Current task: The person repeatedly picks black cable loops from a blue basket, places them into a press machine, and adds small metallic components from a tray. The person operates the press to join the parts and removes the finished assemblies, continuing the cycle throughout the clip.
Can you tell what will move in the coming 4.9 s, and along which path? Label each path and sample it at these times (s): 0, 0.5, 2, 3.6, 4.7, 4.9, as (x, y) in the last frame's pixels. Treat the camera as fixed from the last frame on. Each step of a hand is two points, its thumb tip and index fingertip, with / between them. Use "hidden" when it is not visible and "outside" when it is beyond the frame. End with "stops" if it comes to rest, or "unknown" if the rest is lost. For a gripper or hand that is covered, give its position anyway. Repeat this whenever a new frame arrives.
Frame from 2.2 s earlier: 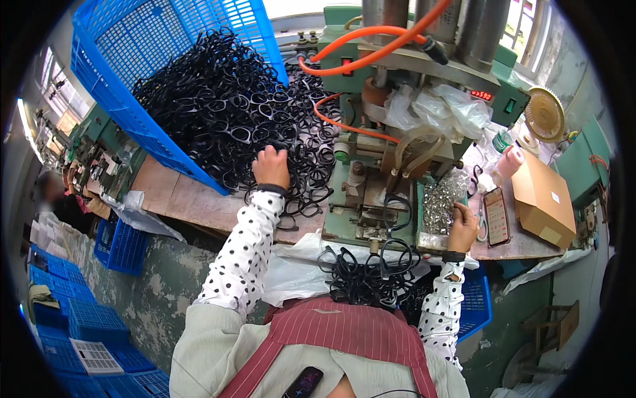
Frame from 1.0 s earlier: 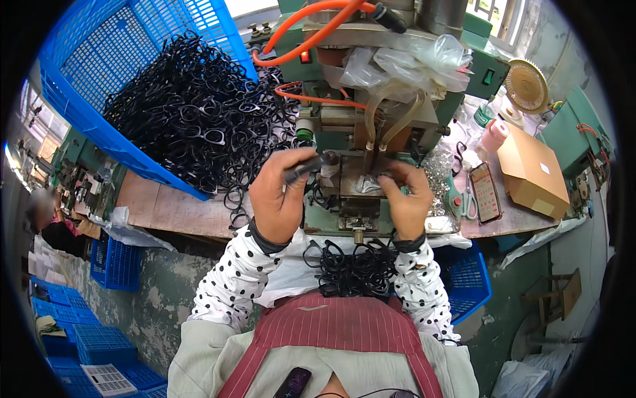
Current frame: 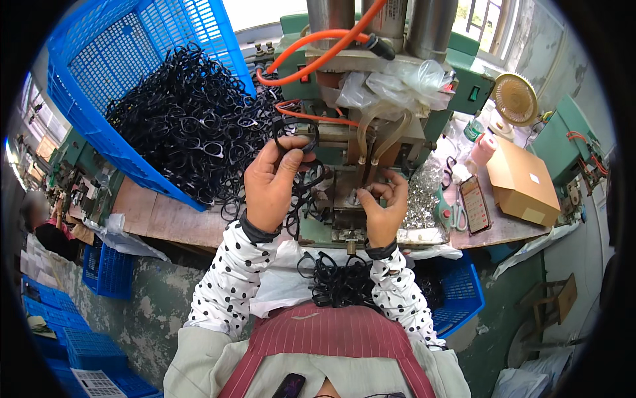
black eyeglass frame: (301, 157) (305, 155) (371, 235) hidden hidden hidden
black eyeglass frame: hidden hidden hidden (312, 165) (366, 233) (369, 231)
left hand: (298, 152)/(304, 142) (299, 152)/(305, 142) (327, 223)/(334, 220) (308, 162)/(313, 154) (359, 241)/(379, 233) (357, 239)/(381, 232)
right hand: (361, 192)/(382, 172) (359, 191)/(376, 179) (428, 205)/(430, 200) (372, 197)/(378, 188) (430, 193)/(439, 187) (422, 205)/(429, 199)

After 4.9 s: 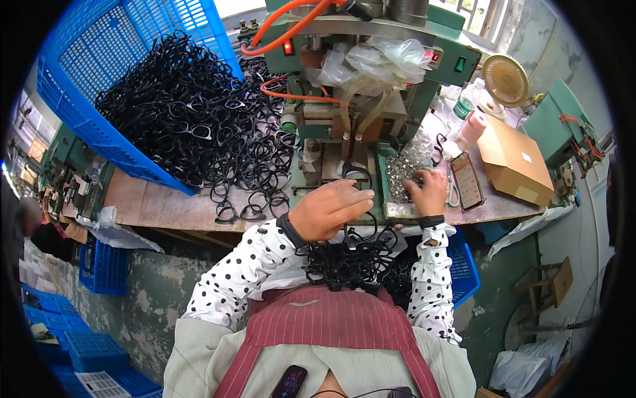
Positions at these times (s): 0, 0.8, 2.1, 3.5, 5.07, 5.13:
black eyeglass frame: hidden hidden (357, 207) (368, 219) hidden hidden
black eyeglass frame: hidden hidden hidden (231, 161) (355, 202) (358, 204)
bunch of black eyeglass frames: (348, 261) (381, 270) hidden hidden hidden hidden
left hand: (347, 212)/(370, 203) (375, 260)/(371, 257) (346, 219)/(359, 206) (240, 154)/(235, 154) (346, 220)/(365, 209) (348, 220)/(368, 208)
right hand: (412, 181)/(419, 174) (421, 172)/(422, 169) (364, 161)/(383, 140) (419, 182)/(420, 176) (373, 160)/(391, 141) (394, 159)/(408, 145)

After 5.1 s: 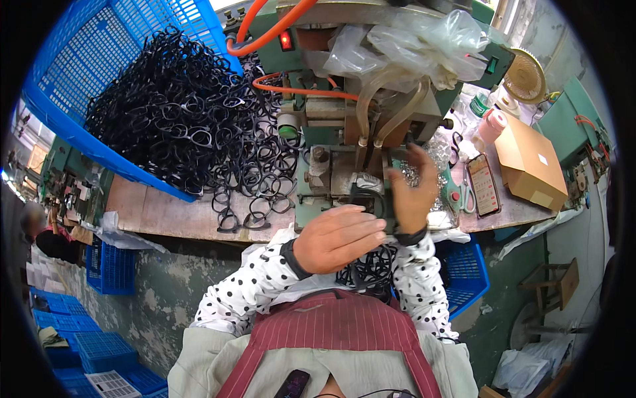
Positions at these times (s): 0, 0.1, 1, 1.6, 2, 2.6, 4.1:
black eyeglass frame: hidden hidden hidden (229, 152) (291, 185) (296, 139) (375, 224)
left hand: (359, 241)/(382, 234) (361, 240)/(384, 231) (254, 175)/(260, 165) (235, 156)/(238, 157) (289, 183)/(285, 176) (292, 140)/(293, 135) (255, 162)/(248, 158)
right hand: (389, 169)/(410, 148) (411, 166)/(427, 151) (434, 186)/(435, 185) (431, 184)/(433, 176) (389, 182)/(395, 167) (367, 175)/(390, 152) (433, 190)/(434, 186)

